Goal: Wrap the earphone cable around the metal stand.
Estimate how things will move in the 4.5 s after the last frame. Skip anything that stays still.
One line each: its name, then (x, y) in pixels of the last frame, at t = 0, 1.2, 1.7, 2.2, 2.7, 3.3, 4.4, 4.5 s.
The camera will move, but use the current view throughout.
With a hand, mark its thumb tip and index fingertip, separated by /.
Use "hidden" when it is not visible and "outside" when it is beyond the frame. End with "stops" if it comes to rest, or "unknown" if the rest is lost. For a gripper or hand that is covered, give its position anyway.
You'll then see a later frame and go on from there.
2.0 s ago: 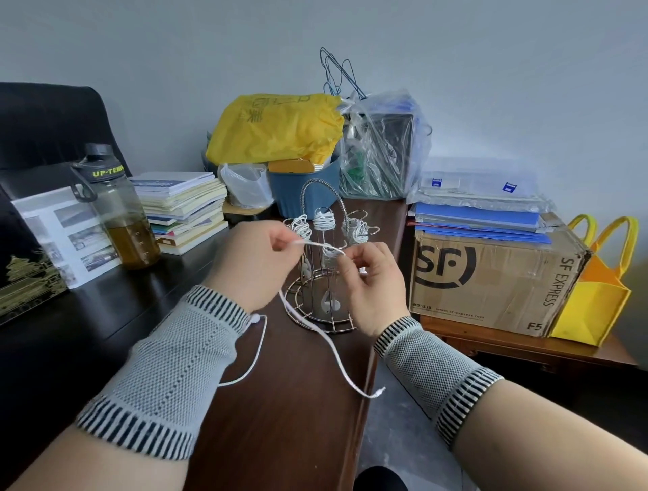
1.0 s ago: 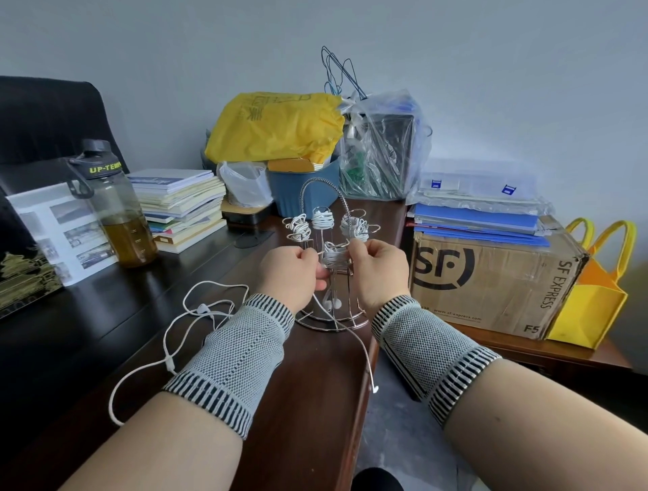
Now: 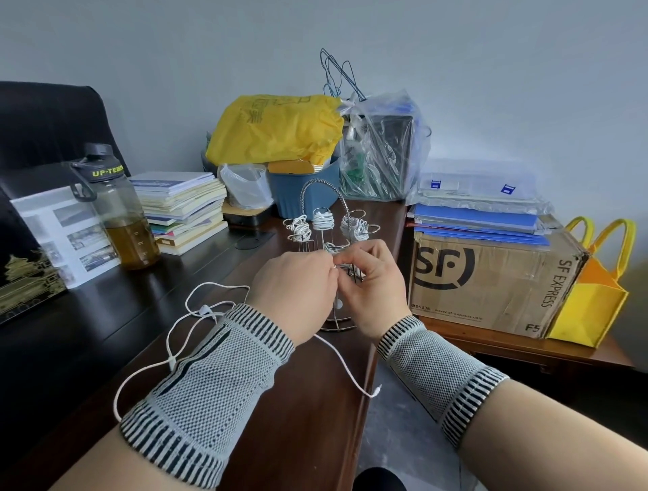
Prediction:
left hand: (337, 254)/(331, 272) (316, 243)/(323, 267) (311, 249)/(326, 260) (308, 240)/(320, 260) (311, 255)/(323, 275) (303, 275)/(318, 266) (330, 235)/(327, 258) (328, 235)/(328, 258)
right hand: (332, 269)/(329, 261) (353, 240)/(350, 260) (350, 240)/(353, 258) (346, 246)/(352, 265) (344, 247)/(348, 267) (346, 229)/(349, 270) (337, 235)/(348, 249) (336, 235)/(348, 249)

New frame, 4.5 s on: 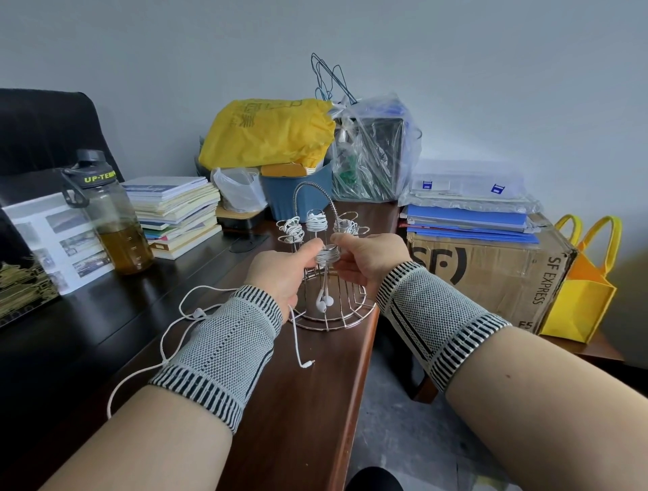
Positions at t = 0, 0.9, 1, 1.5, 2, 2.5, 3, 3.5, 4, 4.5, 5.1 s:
white wired earphones: (326, 257) (318, 259) (318, 259) (315, 257) (316, 257) (313, 260) (316, 259) (319, 258) stops
left hand: (318, 237)/(319, 260) (284, 259)/(296, 265) (286, 255)/(296, 262) (300, 264)/(302, 276) (297, 263)/(305, 275) (297, 254)/(296, 276) (309, 258)/(309, 274) (292, 237)/(302, 263) (290, 255)/(305, 274) (309, 268)/(305, 296) (314, 269)/(314, 277)
right hand: (327, 237)/(338, 250) (334, 256)/(338, 265) (333, 247)/(335, 257) (329, 238)/(330, 259) (330, 244)/(333, 256) (326, 255)/(327, 260) (320, 266)/(317, 265) (338, 246)/(334, 258) (337, 237)/(339, 259) (330, 261)/(333, 262) (329, 264)/(323, 264)

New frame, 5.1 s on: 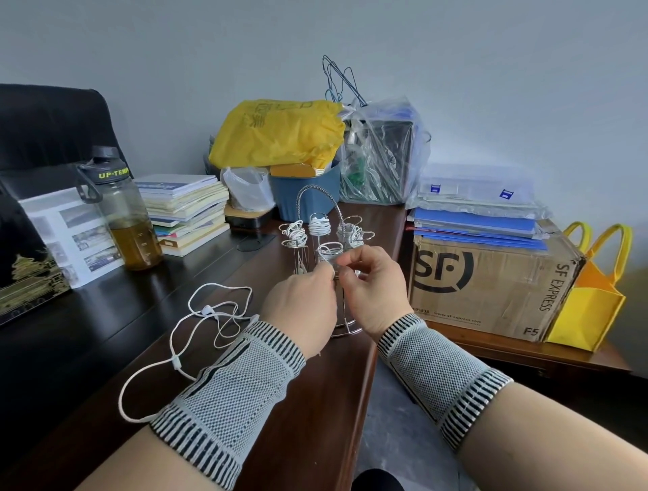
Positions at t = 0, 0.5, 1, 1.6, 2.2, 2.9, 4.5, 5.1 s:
white wired earphones: (331, 256) (328, 259) (331, 262) (330, 261) (333, 260) (336, 262) (340, 265) (337, 304)
left hand: (325, 269)/(325, 277) (299, 265)/(314, 264) (348, 290)/(336, 312) (358, 305)/(336, 321) (315, 257)/(321, 249) (328, 259)/(331, 252) (331, 258)/(334, 257) (335, 272)/(337, 280)
right hand: (339, 265)/(334, 264) (346, 258)/(341, 245) (341, 267)/(345, 260) (352, 268)/(337, 271) (339, 268)/(344, 277) (350, 258)/(354, 270) (341, 231)/(354, 239) unknown

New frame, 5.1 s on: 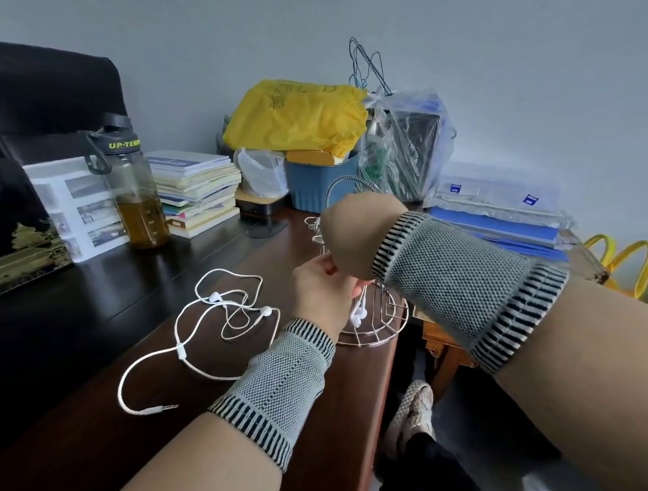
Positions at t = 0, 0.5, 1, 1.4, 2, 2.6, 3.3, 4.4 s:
white wired earphones: (357, 304) (366, 254) (369, 263) (353, 263) (368, 263) (355, 258) (355, 264) (357, 264)
left hand: (358, 269)/(360, 278) (359, 263)/(369, 250) (359, 254)/(363, 250) (343, 253)/(343, 250) (364, 250)/(355, 274) (330, 229)/(335, 259) (322, 263)/(340, 268) (343, 268)/(355, 280)

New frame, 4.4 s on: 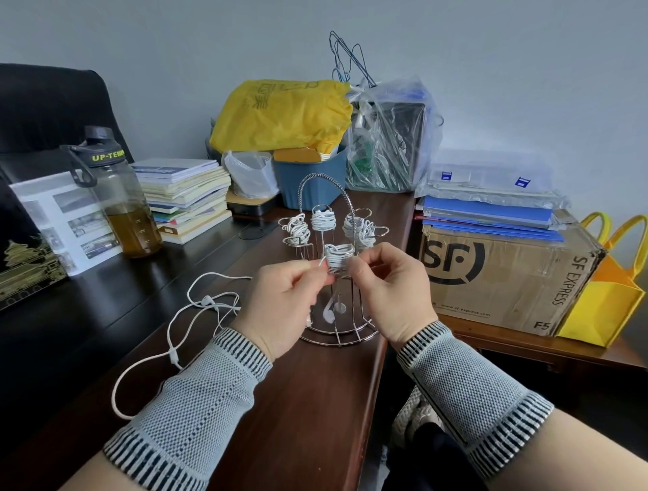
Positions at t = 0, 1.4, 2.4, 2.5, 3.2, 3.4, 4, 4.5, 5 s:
white wired earphones: (339, 258) (339, 253) (356, 258) (356, 259) (351, 263) stops
left hand: (324, 263)/(338, 275) (324, 258)/(329, 238) (346, 251)/(351, 243) (345, 251)/(352, 243) (344, 256)/(347, 247) (342, 258)/(344, 247) (340, 259)/(340, 249) stops
right hand: (347, 255)/(355, 270) (338, 260)/(337, 267) (377, 253)/(383, 260) (384, 249)/(389, 255) (344, 222)/(350, 229) (331, 229)/(336, 228) (348, 228)/(354, 239) (344, 230)/(348, 235) (345, 229)/(358, 239)

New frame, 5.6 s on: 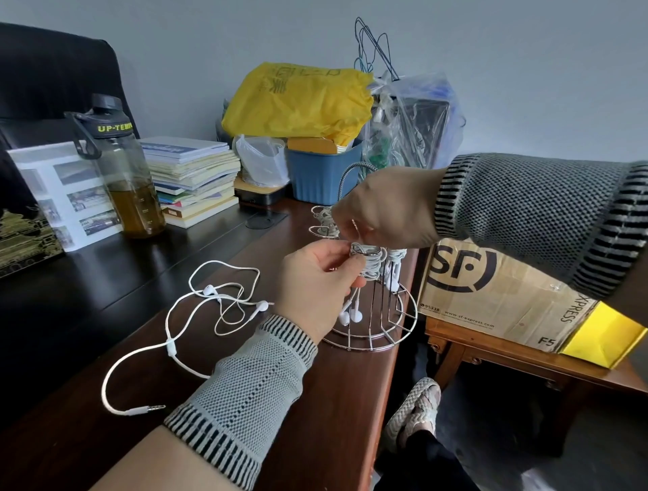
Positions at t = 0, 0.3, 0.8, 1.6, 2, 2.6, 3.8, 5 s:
left hand: (361, 257)/(362, 248) (357, 256)/(352, 257) (358, 257)/(356, 262) (356, 253)/(353, 257) (353, 251)/(349, 260) (359, 252)/(357, 248) (345, 232)/(356, 282) (366, 236)/(363, 269)
right hand: (355, 227)/(349, 235) (352, 230)/(348, 235) (355, 225)/(348, 232) (383, 260)/(397, 249) (377, 256)/(377, 254) (378, 253)/(374, 254) (413, 256)/(400, 286) (381, 237)/(390, 254)

